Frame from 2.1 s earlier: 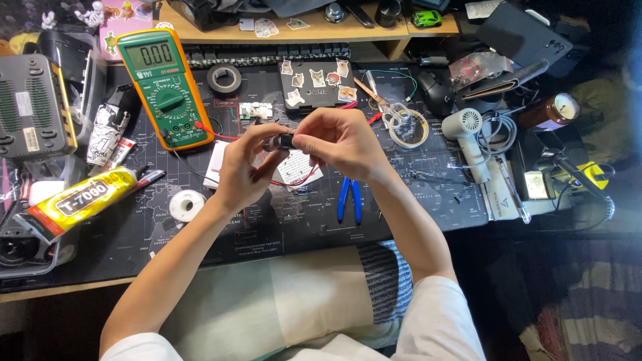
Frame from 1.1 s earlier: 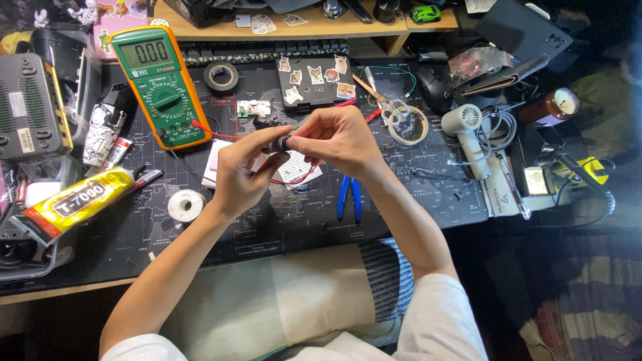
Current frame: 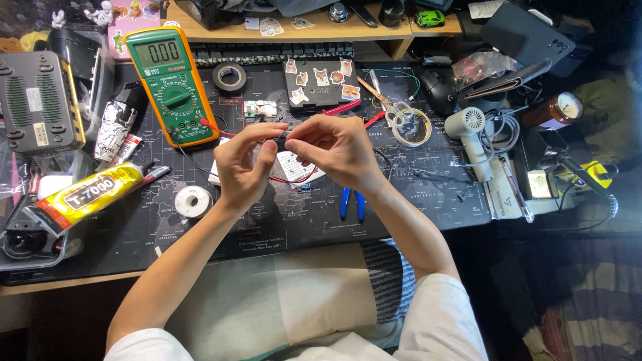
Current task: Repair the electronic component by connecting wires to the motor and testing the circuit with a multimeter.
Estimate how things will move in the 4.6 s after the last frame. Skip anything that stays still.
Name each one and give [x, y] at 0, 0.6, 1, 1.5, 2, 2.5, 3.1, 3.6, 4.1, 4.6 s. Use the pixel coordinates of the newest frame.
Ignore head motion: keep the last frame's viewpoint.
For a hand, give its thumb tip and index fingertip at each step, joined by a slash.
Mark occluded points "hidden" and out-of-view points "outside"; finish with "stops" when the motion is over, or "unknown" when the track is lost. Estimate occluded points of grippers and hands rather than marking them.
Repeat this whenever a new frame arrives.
left hand: [275, 140]/[283, 132] [273, 151]/[278, 140] [275, 146]/[275, 144] [267, 144]/[278, 141] [265, 140]/[284, 136] [265, 137]/[284, 126] [265, 133]/[287, 123] [254, 127]/[284, 126] [268, 142]/[284, 126] [268, 134]/[279, 124]

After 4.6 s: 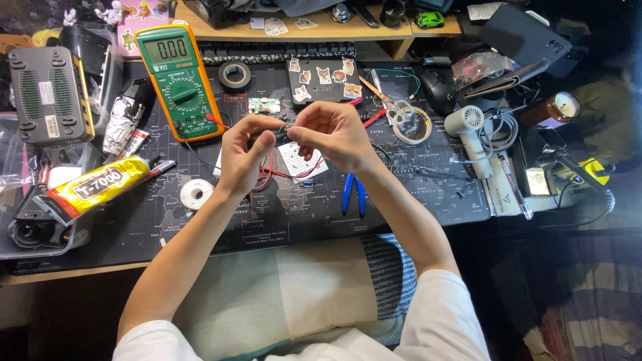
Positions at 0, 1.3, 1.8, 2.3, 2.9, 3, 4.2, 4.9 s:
black two-cell battery pack with wires: [280, 135] [263, 141] [262, 139] [262, 140] [272, 134] [272, 134] [272, 141] [277, 143]
left hand: [269, 132]/[280, 123] [274, 142]/[270, 130] [274, 136]/[270, 128] [273, 136]/[271, 128] [251, 121]/[274, 121] [252, 120]/[275, 121] [265, 123]/[273, 132] [267, 130]/[272, 134]
right hand: [288, 135]/[292, 131] [280, 140]/[277, 131] [285, 135]/[283, 126] [280, 136]/[278, 126] [283, 136]/[276, 133] [285, 133]/[274, 135] [279, 141]/[275, 130] [275, 150]/[279, 128]

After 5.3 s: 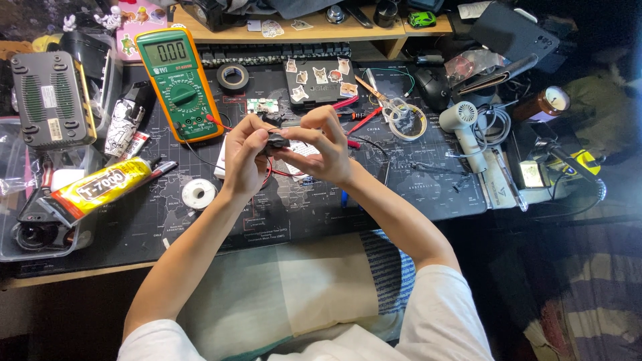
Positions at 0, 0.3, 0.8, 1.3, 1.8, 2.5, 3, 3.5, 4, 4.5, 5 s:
black two-cell battery pack with wires: [275, 143] [276, 138] [283, 129] [285, 124] [278, 135] [279, 133] [275, 131] [274, 131] [274, 127] stops
left hand: [263, 130]/[270, 136] [261, 134]/[275, 131] [272, 132]/[282, 124] [284, 142]/[278, 123] [267, 135]/[273, 123] [260, 120]/[279, 113] [255, 120]/[271, 112] [255, 117]/[270, 112] [254, 125]/[267, 111] [255, 125]/[274, 112] [256, 125]/[273, 112]
right hand: [276, 149]/[282, 133] [280, 142]/[282, 131] [289, 134]/[287, 132] [289, 128]/[278, 132] [290, 129]/[287, 112] [297, 116]/[292, 111] [294, 124]/[288, 118] [293, 124]/[283, 118] [298, 119]/[289, 108] [285, 124]/[280, 116] [289, 121]/[284, 120]

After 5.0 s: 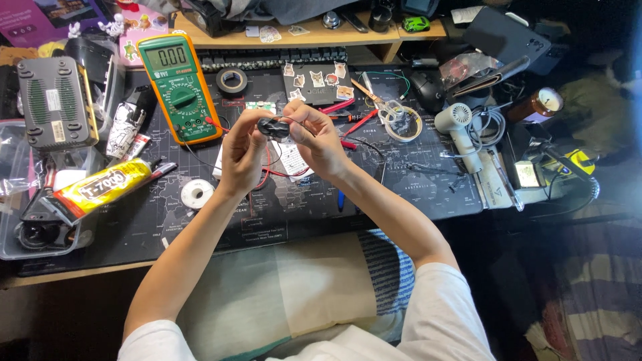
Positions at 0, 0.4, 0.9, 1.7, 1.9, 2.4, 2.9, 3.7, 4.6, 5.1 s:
black two-cell battery pack with wires: [274, 128] [267, 124] [267, 130] [286, 118] [296, 129] [295, 173] [305, 162] stops
roll of black electrical tape: [231, 81] [231, 81] [231, 81] [231, 81] [231, 81] [231, 81] [240, 88] [308, 104] stops
left hand: [256, 130]/[272, 117] [263, 125]/[270, 109] [277, 126]/[274, 111] [253, 105]/[265, 106] [247, 112]/[250, 109] [253, 125]/[251, 118] [223, 105]/[230, 94] [296, 124]/[306, 104] [296, 119]/[290, 91] [296, 127]/[294, 94]
right hand: [288, 126]/[284, 125] [287, 127]/[282, 102] [280, 127]/[279, 117] [300, 101]/[296, 92] [300, 109]/[294, 101] [292, 153]/[285, 149] [358, 74]/[350, 76] [307, 113]/[308, 87] [308, 128]/[310, 77] [297, 134]/[310, 71]

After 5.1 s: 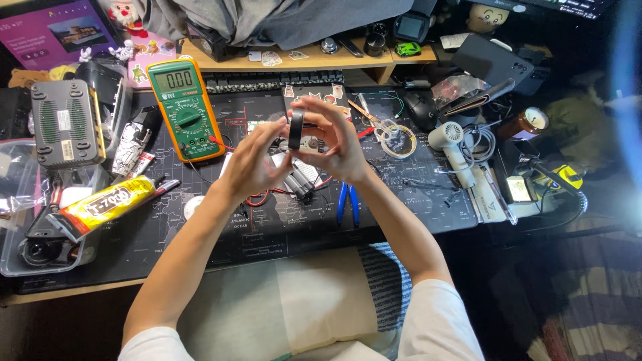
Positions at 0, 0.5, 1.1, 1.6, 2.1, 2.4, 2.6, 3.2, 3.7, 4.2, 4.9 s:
roll of black electrical tape: [296, 129] [294, 131] [292, 134] [297, 132] [292, 132] [292, 124] [283, 134] [275, 142] [275, 141] [274, 146] [275, 141]
left hand: [290, 150]/[287, 120] [275, 136]/[284, 135] [274, 142]/[282, 143] [287, 138]/[290, 124] [276, 131]/[279, 134] [272, 127]/[275, 129] [266, 125]/[268, 125] [255, 113]/[255, 116] [251, 109]/[251, 113] [266, 127]/[266, 134] [263, 120]/[266, 120]
right hand: [289, 157]/[301, 98] [289, 154]/[301, 98] [288, 150]/[284, 121] [289, 149]/[290, 112] [284, 147]/[286, 112] [290, 135]/[291, 106] [279, 150]/[278, 118] [275, 156]/[273, 132] [274, 154]/[273, 136] [275, 161]/[272, 136] [277, 155]/[276, 128]

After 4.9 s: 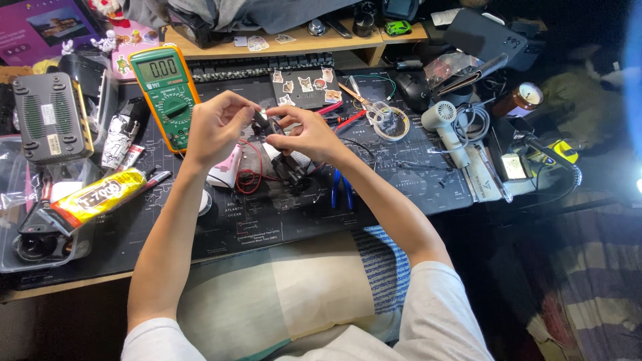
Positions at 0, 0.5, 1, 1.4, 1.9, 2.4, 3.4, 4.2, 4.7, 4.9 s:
black two-cell battery pack with wires: [290, 169] [290, 169] [290, 169] [290, 169] [290, 169] [290, 169] [290, 169] [290, 169] [291, 159] [277, 132]
roll of black electrical tape: [267, 127] [264, 121] [260, 126] [267, 122] [274, 126] [281, 130] hidden hidden [218, 102] [218, 102]
scissors with clear handles: [367, 105] [367, 105] [370, 102] [371, 101] [341, 117] [325, 127] [384, 101] [375, 102] stops
small piece of black tape: hidden hidden hidden hidden hidden hidden hidden [295, 76] [308, 76] [300, 83]
left hand: [255, 107]/[257, 107] [276, 141]/[256, 112] [268, 150]/[252, 112] [272, 147]/[260, 109] [283, 149]/[270, 110] [288, 156]/[281, 116] [233, 107]/[256, 70] [254, 120]/[268, 99] [284, 178]/[288, 161] [284, 158]/[280, 126]
right hand: [271, 143]/[268, 115] [269, 139]/[268, 115] [346, 78]/[347, 66] [383, 108]/[385, 108] [357, 131]/[362, 117] [338, 139]/[337, 124] [387, 107]/[393, 108] [301, 78]/[300, 79] [314, 78]/[315, 78] [306, 84]/[304, 85]

